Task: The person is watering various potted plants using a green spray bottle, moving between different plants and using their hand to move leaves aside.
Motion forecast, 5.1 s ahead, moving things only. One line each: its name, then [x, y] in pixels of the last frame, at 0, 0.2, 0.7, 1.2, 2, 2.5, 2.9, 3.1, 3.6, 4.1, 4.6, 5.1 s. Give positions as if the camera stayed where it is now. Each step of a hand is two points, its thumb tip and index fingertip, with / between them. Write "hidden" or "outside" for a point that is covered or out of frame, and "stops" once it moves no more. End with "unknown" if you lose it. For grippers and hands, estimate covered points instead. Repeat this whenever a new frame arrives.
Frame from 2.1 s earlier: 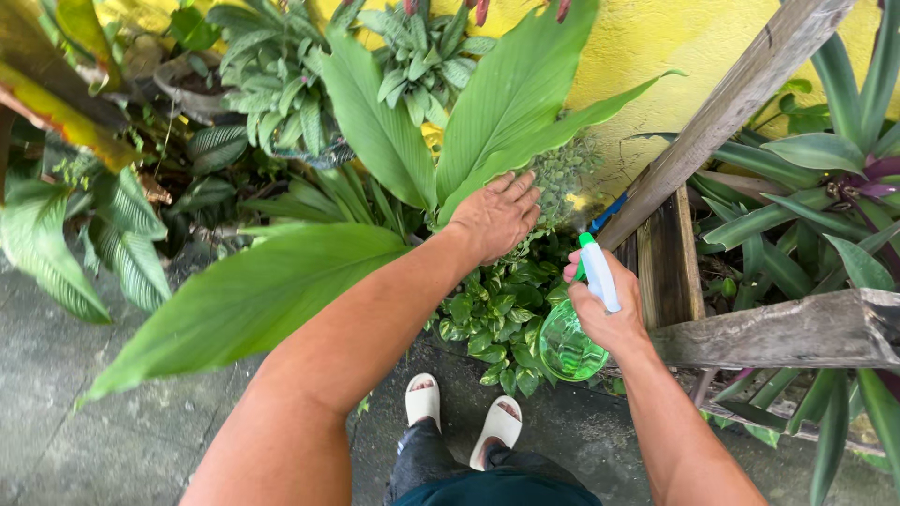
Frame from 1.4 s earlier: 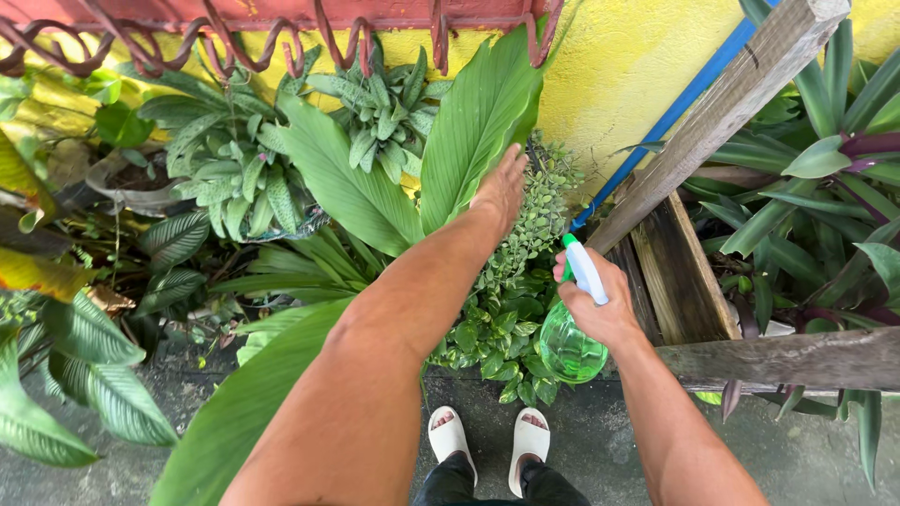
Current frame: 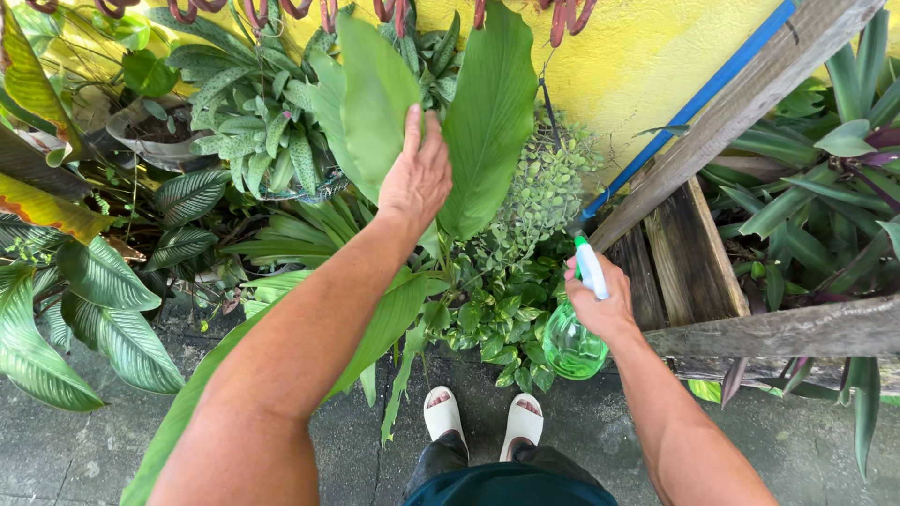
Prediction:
green spray bottle with white trigger head: [577, 322] [576, 322] [546, 316] [540, 326] [557, 329] [595, 328] [601, 326] [601, 326] [602, 323] [608, 334] [590, 333] [522, 334]
plant with long broad bright green leaves: [436, 246] [441, 245] [439, 242] [438, 239] [442, 235] [450, 236] [447, 239] [445, 236] [448, 236] [457, 233] stops
left hand: [429, 184]/[435, 149] [429, 159]/[447, 126] [455, 165]/[433, 140] [463, 187]/[446, 175] [480, 198]/[469, 193] [510, 202]/[503, 199] [509, 206]/[503, 197] [507, 206]/[501, 197] [512, 202]/[506, 198] [521, 202]/[516, 194] [520, 213]/[513, 197] [463, 238]/[455, 206]
right hand: [574, 282]/[571, 265] [571, 284]/[567, 259] [538, 284]/[531, 256] [525, 295]/[517, 274] [548, 298]/[538, 272] [590, 296]/[583, 271] [598, 292]/[590, 263] [598, 291]/[593, 266] [598, 287]/[592, 260] [608, 289]/[605, 265] [583, 298]/[576, 277] [508, 304]/[492, 277]

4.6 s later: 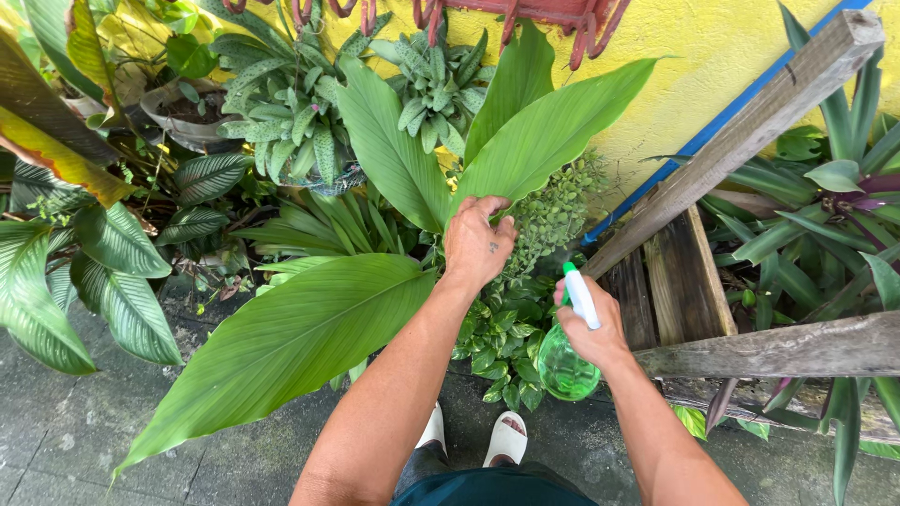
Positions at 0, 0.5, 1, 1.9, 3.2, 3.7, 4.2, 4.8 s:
green spray bottle with white trigger head: [570, 346] [502, 337] [454, 335] [462, 293] [401, 250] [418, 241] [392, 230] [359, 224]
left hand: [511, 221]/[506, 207] [455, 241]/[451, 210] [406, 240]/[406, 207] [406, 195]/[404, 164] [376, 154]/[381, 122] [389, 148]/[393, 116] [372, 140]/[379, 110] [341, 140]/[349, 109]
right hand: [566, 311]/[561, 291] [491, 307]/[479, 280] [446, 305]/[438, 275] [451, 263]/[442, 229] [409, 212]/[412, 189] [429, 207]/[433, 181] [401, 200]/[406, 172] [358, 194]/[360, 163]

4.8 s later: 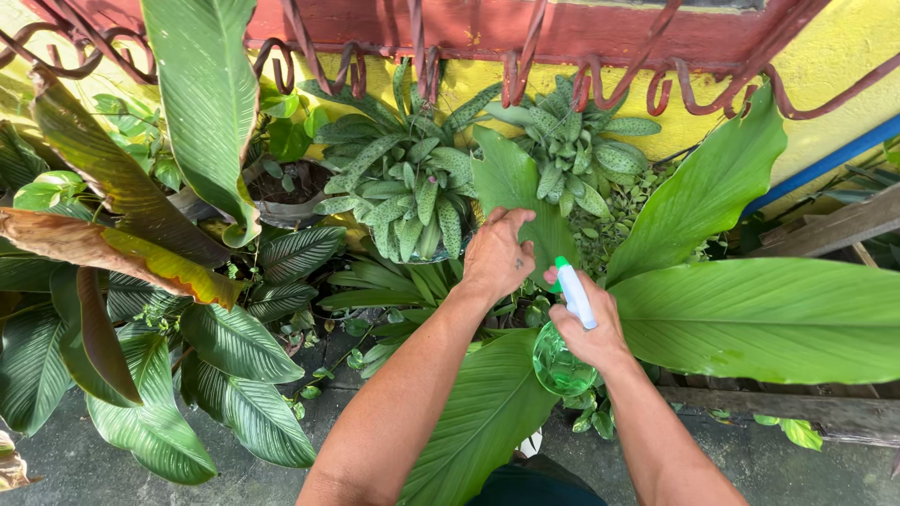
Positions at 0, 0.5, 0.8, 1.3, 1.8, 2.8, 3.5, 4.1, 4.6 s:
green spray bottle with white trigger head: [565, 342] [542, 338] [524, 340] [515, 348] [501, 339] [550, 373] [593, 366] [598, 359] [591, 357]
left hand: [526, 248]/[528, 213] [466, 251]/[464, 222] [442, 262]/[439, 233] [430, 263]/[424, 234] [419, 256]/[416, 227] [492, 252]/[495, 225] [544, 254]/[550, 226] [552, 255]/[563, 228] [540, 251]/[549, 225]
right hand: [558, 308]/[552, 272] [523, 309]/[510, 281] [504, 313]/[489, 286] [491, 320]/[476, 295] [483, 310]/[469, 287] [532, 337]/[522, 311] [593, 333]/[588, 303] [604, 325]/[603, 300] [601, 324]/[603, 297]

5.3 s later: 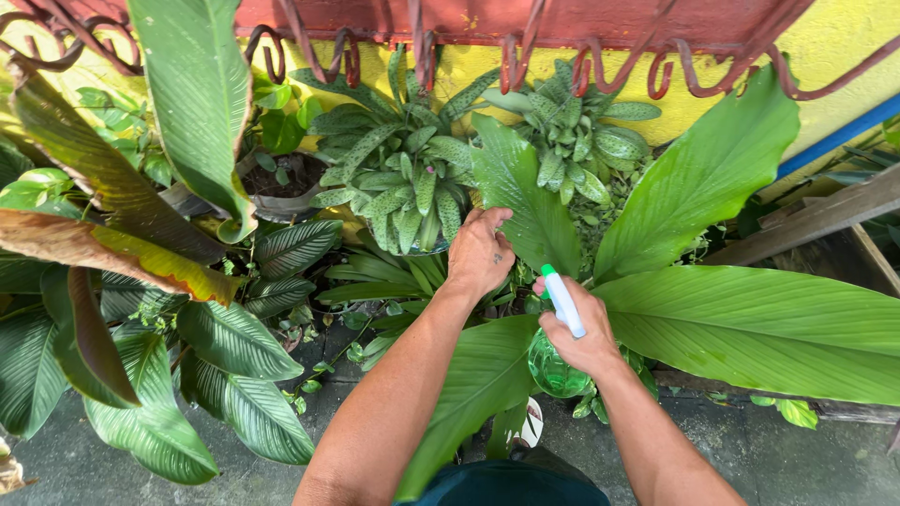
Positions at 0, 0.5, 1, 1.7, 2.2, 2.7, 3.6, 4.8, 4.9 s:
green spray bottle with white trigger head: [560, 346] [526, 345] [502, 349] [478, 352] [464, 353] [457, 329] [556, 407] outside outside
plant with long broad bright green leaves: [584, 292] [584, 292] [584, 292] [584, 292] [584, 292] [584, 292] [582, 314] stops
left hand: [498, 240]/[507, 215] [459, 236]/[463, 210] [427, 246]/[426, 221] [405, 250]/[403, 229] [379, 246]/[375, 225] [394, 229]/[392, 202] [477, 382]/[482, 317] [402, 351]/[410, 305] [422, 357]/[424, 312]
right hand: [549, 314]/[541, 285] [511, 318]/[500, 289] [485, 319]/[475, 291] [459, 322]/[448, 301] [438, 316]/[431, 299] [448, 301]/[443, 272] [545, 376]/[540, 343] [494, 497]/[474, 463] [491, 491]/[472, 458]

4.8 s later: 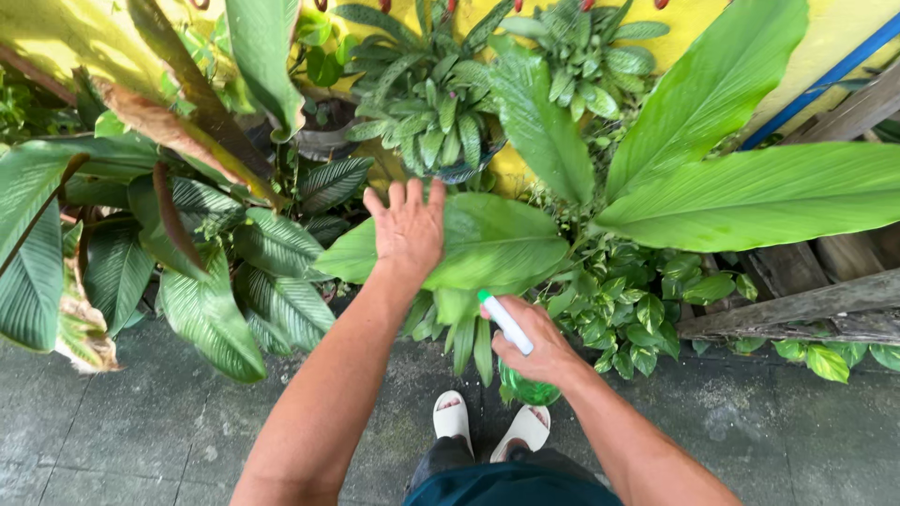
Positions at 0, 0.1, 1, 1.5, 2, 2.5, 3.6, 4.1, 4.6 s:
green spray bottle with white trigger head: [526, 360] [520, 358] [548, 389] [551, 388] [545, 381] [572, 379] [643, 339] [655, 333] [644, 314]
plant with long broad bright green leaves: [588, 225] [590, 221] [570, 225] [568, 229] [573, 224] [584, 218] [586, 214] [586, 211] [592, 200]
left hand: [424, 221]/[430, 184] [441, 227]/[443, 189] [479, 297]/[512, 239] [476, 230]/[479, 223] [495, 269]/[499, 223] [540, 283]/[537, 232] [603, 302]/[620, 252] [617, 295]/[643, 246] [605, 264]/[591, 200]
right hand: [503, 338]/[486, 313] [500, 335]/[485, 311] [542, 355]/[537, 333] [550, 350]/[549, 328] [539, 354]/[536, 327] [572, 348]/[571, 327] [647, 305]/[651, 279] [657, 297]/[658, 273] [643, 287]/[641, 258]

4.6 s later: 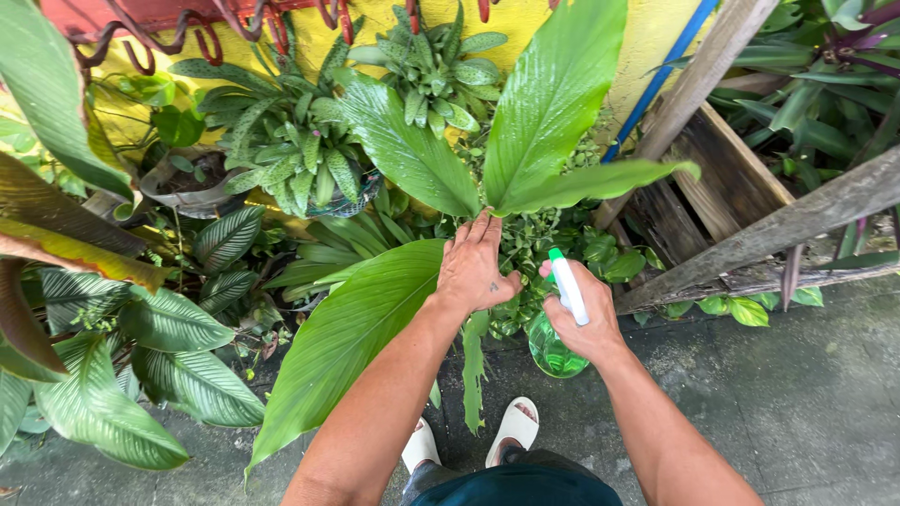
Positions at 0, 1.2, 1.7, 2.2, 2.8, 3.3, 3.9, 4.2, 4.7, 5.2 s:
green spray bottle with white trigger head: [560, 327] [578, 324] [601, 313] [615, 320] [606, 310] [553, 306] [482, 275] [473, 269] [460, 270] [466, 290]
plant with long broad bright green leaves: [482, 222] [480, 229] [480, 229] [480, 224] [482, 223] [483, 219] [471, 208] [471, 208] [460, 207] [465, 217]
left hand: [515, 280]/[491, 215] [527, 277]/[537, 249] [548, 294]/[578, 240] [544, 245]/[534, 178] [548, 256]/[541, 195] [508, 261]/[516, 249] [434, 222]/[432, 195] [426, 224]/[423, 197] [381, 292]/[400, 218] [353, 232]/[354, 182]
right hand: [554, 300]/[547, 269] [571, 289]/[569, 261] [601, 281]/[598, 252] [611, 278]/[607, 260] [601, 270]/[600, 248] [537, 276]/[526, 241] [478, 242]/[474, 215] [469, 237]/[466, 212] [457, 232]/[456, 215] [459, 257]/[452, 232]

